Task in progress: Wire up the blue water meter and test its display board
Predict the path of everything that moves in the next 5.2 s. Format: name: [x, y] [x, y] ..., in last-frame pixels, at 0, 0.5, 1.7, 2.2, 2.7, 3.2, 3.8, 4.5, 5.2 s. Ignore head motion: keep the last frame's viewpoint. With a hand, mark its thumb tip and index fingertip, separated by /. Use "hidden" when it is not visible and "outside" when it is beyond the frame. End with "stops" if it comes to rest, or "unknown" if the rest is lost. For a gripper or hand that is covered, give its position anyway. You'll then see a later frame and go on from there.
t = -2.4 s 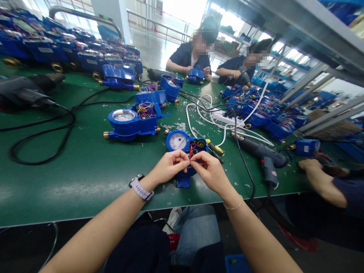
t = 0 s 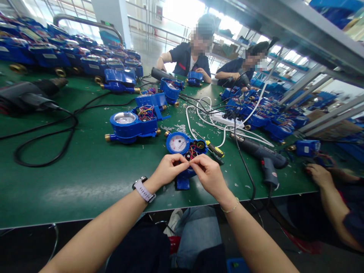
left hand: [191, 164]/[188, 168] [188, 159]/[184, 162] [190, 166]/[189, 168] [190, 164]/[185, 168] [188, 168]/[190, 165] [193, 172]/[189, 169] [189, 165]/[190, 169] [190, 163]/[186, 168] [192, 169]/[186, 169]
right hand: [192, 163]/[189, 167] [195, 162]/[194, 166] [195, 164]/[193, 167] [189, 170]/[188, 167] [191, 166]/[191, 170] [193, 158]/[192, 171] [191, 168]/[192, 168] [187, 170]/[186, 166] [190, 170]/[187, 171]

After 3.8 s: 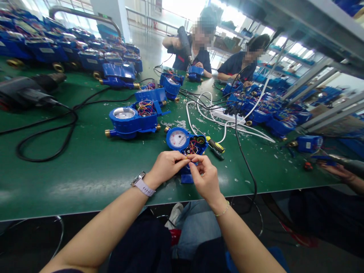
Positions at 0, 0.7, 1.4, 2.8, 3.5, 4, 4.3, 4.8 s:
left hand: [189, 160]/[190, 164] [190, 158]/[185, 163] [191, 163]/[186, 164] [190, 167]/[189, 165] [190, 160]/[186, 169] [189, 161]/[190, 161] [192, 164]/[194, 166] [192, 167]/[196, 169]
right hand: [191, 163]/[191, 163] [186, 165]/[186, 161] [190, 165]/[187, 166] [196, 162]/[192, 163] [186, 164]/[190, 172] [193, 175]/[194, 177] [195, 165]/[192, 157] [196, 159]/[195, 162]

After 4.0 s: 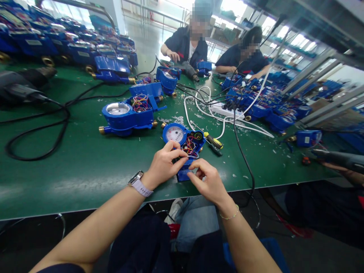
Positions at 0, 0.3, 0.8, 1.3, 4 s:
blue water meter with exposed wires: [183, 145] [182, 145] [183, 145] [183, 145] [188, 150]
gray heat gun: [346, 161] [346, 161] [346, 161] [346, 161] outside
left hand: [187, 157]/[187, 157] [189, 160]/[192, 162] [189, 164]/[194, 165] [189, 163]/[189, 156] [188, 166]/[183, 161]
right hand: [190, 172]/[191, 173] [192, 162]/[189, 153] [193, 155]/[193, 158] [191, 158]/[190, 160] [329, 233]/[323, 205]

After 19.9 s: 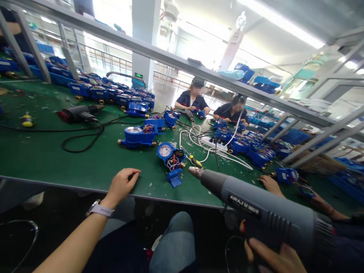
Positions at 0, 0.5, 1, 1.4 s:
gray heat gun: [262, 209] [272, 202] [257, 184] [246, 171]
left hand: [139, 173]/[140, 173] [141, 175]/[140, 175] [141, 175]/[139, 176] [148, 175]/[147, 176]
right hand: [256, 236]/[251, 223] [265, 207]/[261, 202] unknown

